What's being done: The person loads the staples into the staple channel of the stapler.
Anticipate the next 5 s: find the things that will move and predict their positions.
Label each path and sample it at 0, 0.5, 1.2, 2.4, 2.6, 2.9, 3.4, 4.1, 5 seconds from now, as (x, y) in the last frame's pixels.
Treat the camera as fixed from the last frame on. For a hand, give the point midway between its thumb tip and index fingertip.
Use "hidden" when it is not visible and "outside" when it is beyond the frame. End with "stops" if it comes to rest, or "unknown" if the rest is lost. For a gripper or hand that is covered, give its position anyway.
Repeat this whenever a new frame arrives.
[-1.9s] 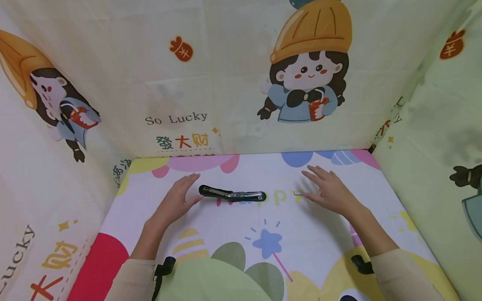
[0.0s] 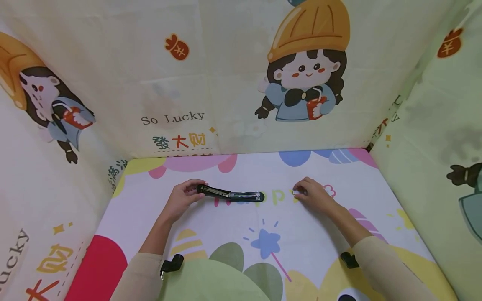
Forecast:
small silver strip of staples: (296, 193) (294, 191) (271, 189) (237, 193) stops
right hand: (295, 195) (295, 194) (272, 191) (237, 195) (237, 195) stops

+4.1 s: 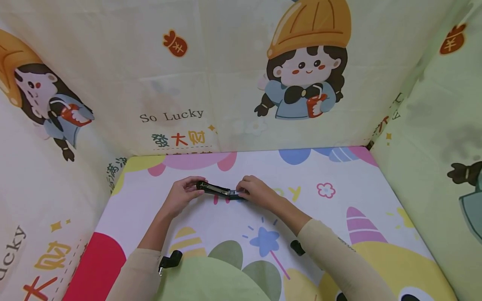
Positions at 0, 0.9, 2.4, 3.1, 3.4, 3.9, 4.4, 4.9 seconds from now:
small silver strip of staples: (236, 192) (236, 193) (241, 193) (249, 192) (252, 193) (254, 192) hidden hidden
right hand: (237, 195) (238, 196) (241, 197) (248, 197) (250, 198) (253, 196) (260, 196) (259, 196)

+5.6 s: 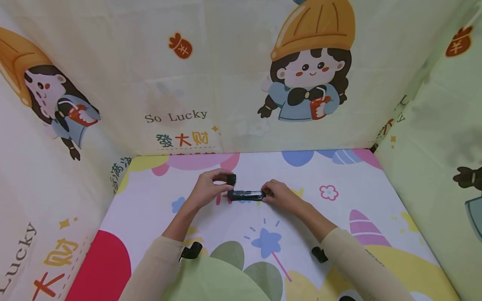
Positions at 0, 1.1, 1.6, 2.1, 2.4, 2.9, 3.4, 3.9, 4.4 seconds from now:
black stapler: (242, 192) (249, 192) (253, 193) stops
left hand: (232, 183) (254, 188) (256, 193) stops

